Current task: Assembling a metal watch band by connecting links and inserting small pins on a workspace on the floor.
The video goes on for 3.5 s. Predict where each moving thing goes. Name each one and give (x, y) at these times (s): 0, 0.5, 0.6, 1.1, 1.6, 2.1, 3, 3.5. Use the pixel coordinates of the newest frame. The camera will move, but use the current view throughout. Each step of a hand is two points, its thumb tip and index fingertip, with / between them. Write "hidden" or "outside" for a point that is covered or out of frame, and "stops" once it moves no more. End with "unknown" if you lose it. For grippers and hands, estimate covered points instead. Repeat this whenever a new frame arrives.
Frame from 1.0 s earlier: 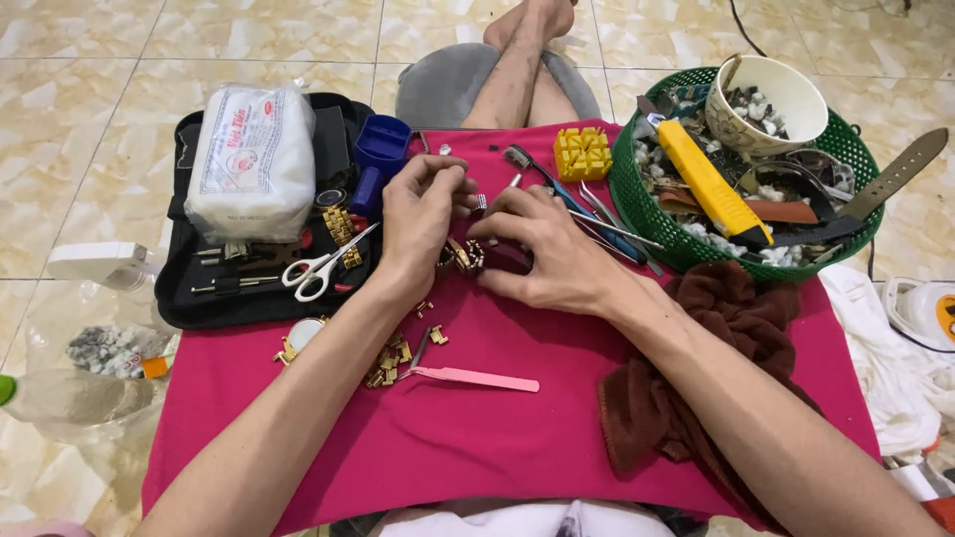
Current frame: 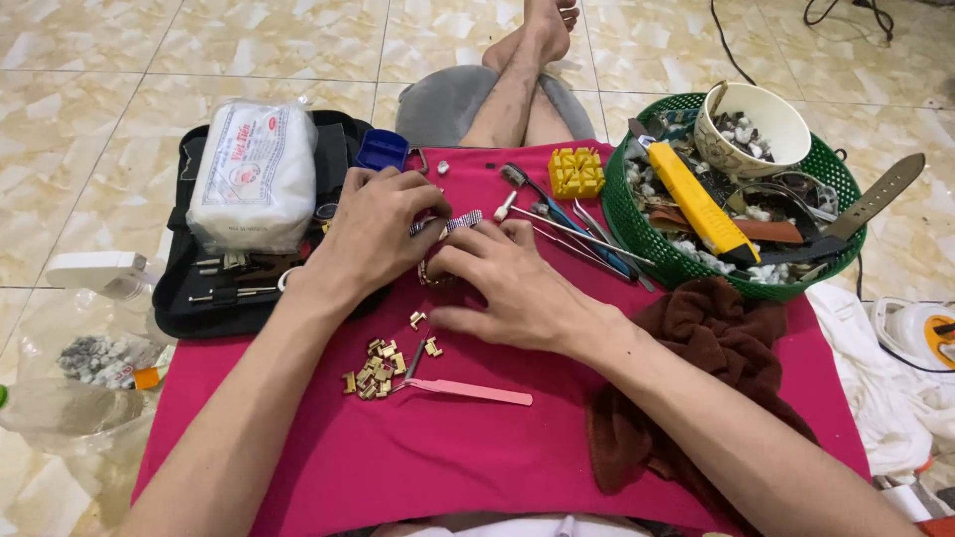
gold watch band: (437, 274) (478, 259) stops
pile of gold watch links: (378, 368) (378, 368) (371, 373) (373, 373) (375, 375) (369, 377) (359, 381) (380, 374)
right hand: (432, 316)/(436, 282) (424, 326)/(390, 344) (421, 339)/(373, 368) (444, 320)/(392, 359) (438, 327)/(384, 351) (356, 416)/(335, 392) (342, 402)/(332, 378) (379, 373)/(377, 369)

